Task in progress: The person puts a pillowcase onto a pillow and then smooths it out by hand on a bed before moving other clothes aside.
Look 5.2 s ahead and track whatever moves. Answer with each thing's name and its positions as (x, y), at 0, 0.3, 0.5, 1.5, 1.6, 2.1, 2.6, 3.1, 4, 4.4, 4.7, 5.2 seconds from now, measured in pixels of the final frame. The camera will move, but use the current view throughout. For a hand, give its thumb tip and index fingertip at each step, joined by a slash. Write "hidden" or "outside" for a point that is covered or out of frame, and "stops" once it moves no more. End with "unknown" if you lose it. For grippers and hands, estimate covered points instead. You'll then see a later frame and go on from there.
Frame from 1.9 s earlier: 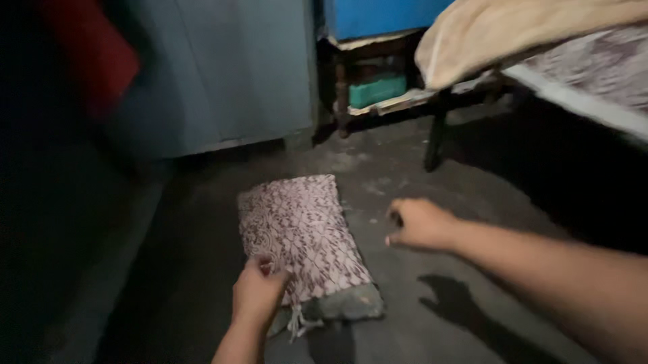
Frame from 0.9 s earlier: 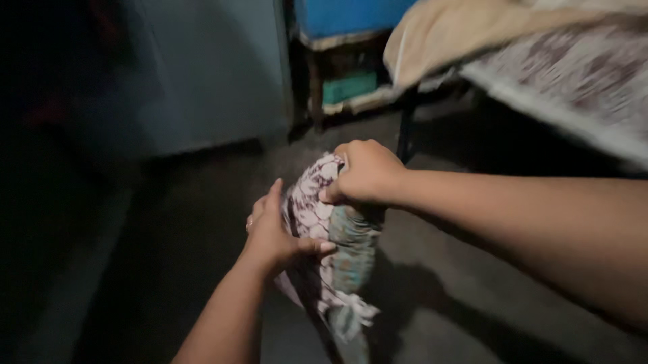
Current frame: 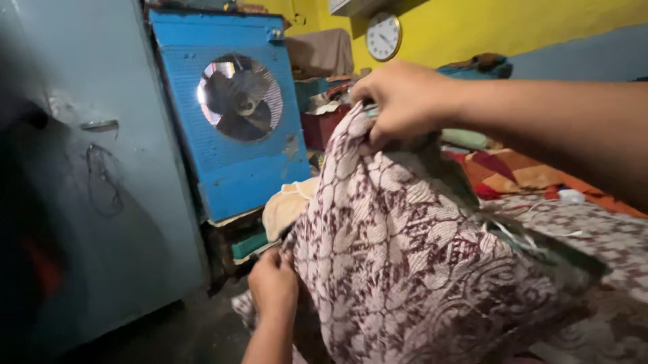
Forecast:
pillow in maroon and white patterned pillowcase: (410, 258) (429, 236) (487, 215) (503, 256) (508, 254) (515, 253) (504, 249) (503, 249) (492, 248) stops
left hand: (288, 251)/(282, 250) (318, 182)/(315, 190) (371, 128)/(369, 143) (506, 191)/(488, 195) (508, 192)/(490, 192) (509, 192)/(492, 198) (505, 191)/(493, 199) (501, 190)/(491, 197) (534, 171)/(518, 138) (516, 205)/(507, 175) (482, 217)/(466, 200) (459, 208)/(437, 190)
right hand: (378, 146)/(362, 114) (507, 121)/(504, 83) (609, 93)/(611, 52) (551, 223)/(553, 204) (550, 224)/(553, 205) (552, 217)/(555, 200) (553, 205)/(568, 177) (557, 206)/(563, 179) (551, 202)/(556, 188) (522, 214)/(524, 202) (539, 177)/(544, 147) (528, 172)/(525, 142)

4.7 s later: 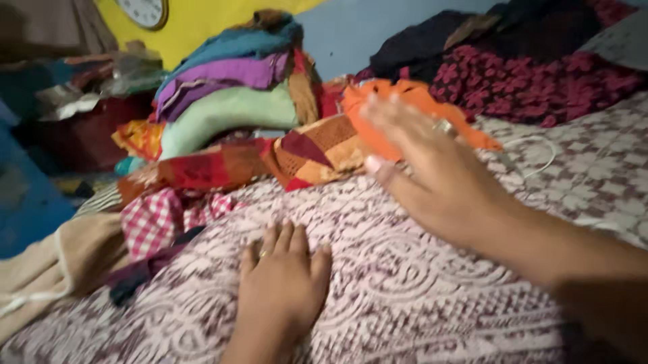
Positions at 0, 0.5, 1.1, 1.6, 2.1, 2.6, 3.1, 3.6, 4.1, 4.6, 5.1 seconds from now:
left hand: (322, 252)/(296, 224) (287, 250)/(251, 223) (262, 244)/(234, 218) (227, 251)/(189, 241) (235, 165)/(182, 138) (277, 210)/(239, 200) (264, 168)/(239, 150) (325, 203)/(281, 164) (340, 225)/(321, 214) (344, 216)/(319, 202) (412, 241)/(371, 210)
right hand: (377, 180)/(370, 128) (362, 180)/(345, 126) (300, 250)/(288, 219) (297, 199)/(291, 161) (309, 251)/(305, 214) (303, 218)/(302, 159) (342, 214)/(343, 192) (371, 215)/(369, 188) (376, 190)/(377, 158) (457, 229)/(448, 189) (458, 161)/(460, 89)

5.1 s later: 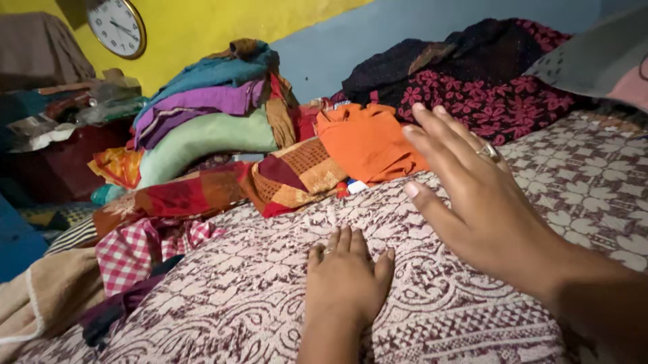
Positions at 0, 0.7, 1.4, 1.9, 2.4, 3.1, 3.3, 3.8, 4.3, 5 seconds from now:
left hand: (386, 255)/(351, 229) (397, 249)/(367, 229) (390, 260)/(365, 241) (361, 241)/(324, 207) (324, 287)/(281, 252) (262, 293)/(227, 276) (227, 270)/(169, 246) (214, 240)/(162, 226) (214, 203)/(162, 180) (270, 232)/(244, 220)
right hand: (415, 186)/(414, 129) (415, 249)/(407, 216) (412, 260)/(405, 226) (405, 263)/(394, 224) (389, 266)/(377, 223) (298, 267)/(281, 220) (308, 303)/(292, 261) (300, 287)/(287, 249) (303, 241)/(295, 218) (315, 205)/(316, 165)

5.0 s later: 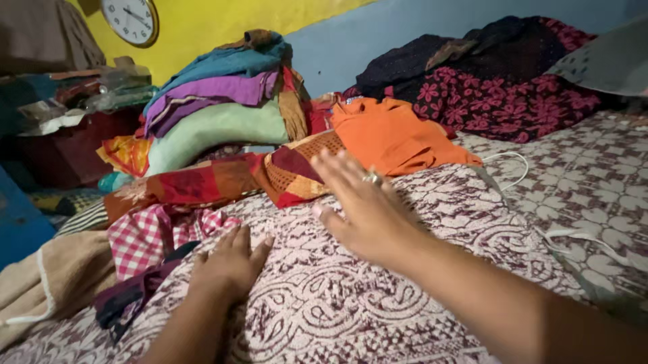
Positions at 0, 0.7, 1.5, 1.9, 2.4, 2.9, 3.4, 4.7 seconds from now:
left hand: (270, 239)/(241, 225) (294, 193)/(265, 156) (358, 234)/(336, 214) (376, 192)/(344, 153) (382, 225)/(370, 211) (381, 206)/(338, 156) (394, 217)/(353, 164) (361, 260)/(341, 220)
right hand: (321, 215)/(323, 170) (349, 237)/(350, 216) (364, 198)/(360, 162) (403, 198)/(390, 182) (404, 215)/(408, 191) (447, 228)/(433, 201) (448, 236)/(443, 203) (387, 256)/(395, 196)

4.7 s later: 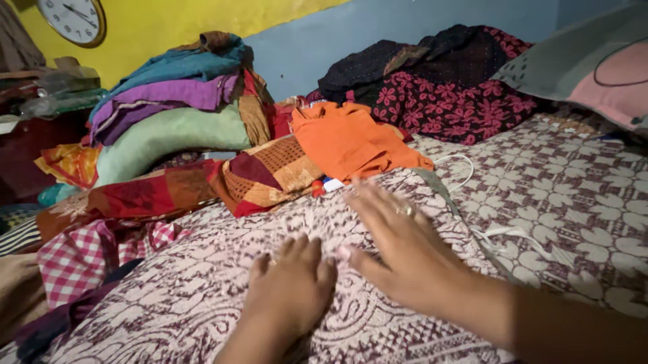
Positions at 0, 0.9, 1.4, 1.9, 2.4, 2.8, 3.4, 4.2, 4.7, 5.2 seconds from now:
left hand: (324, 254)/(304, 218) (307, 248)/(255, 206) (289, 260)/(234, 214) (287, 282)/(238, 258) (226, 285)/(173, 260) (186, 307)/(141, 298) (95, 335)/(12, 321) (142, 310)/(60, 285) (208, 202)/(157, 174) (274, 159)/(237, 134)
right hand: (346, 247)/(352, 191) (345, 265)/(334, 214) (346, 276)/(327, 237) (365, 273)/(347, 232) (246, 287)/(229, 259) (220, 302)/(196, 244) (163, 353)/(138, 289) (227, 328)/(214, 277) (269, 262)/(248, 225) (311, 218)/(307, 203)

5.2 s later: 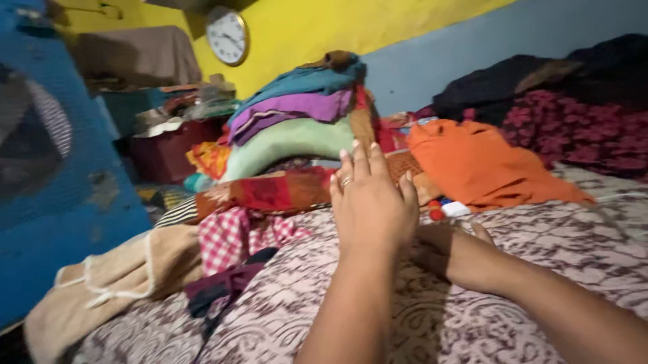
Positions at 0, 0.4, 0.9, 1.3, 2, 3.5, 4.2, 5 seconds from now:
left hand: (405, 190)/(369, 159) (430, 248)/(396, 225) (453, 255)/(426, 220) (464, 259)/(435, 224) (476, 243)/(457, 177) (449, 239)/(419, 211) (393, 255)/(364, 238) (318, 210)/(280, 180)
right hand: (429, 255)/(424, 236) (460, 250)/(460, 217) (499, 215)/(504, 191) (508, 181)/(524, 137) (513, 236)/(527, 215) (453, 193)/(467, 163) (433, 217)/(441, 198) (398, 274)/(394, 248)

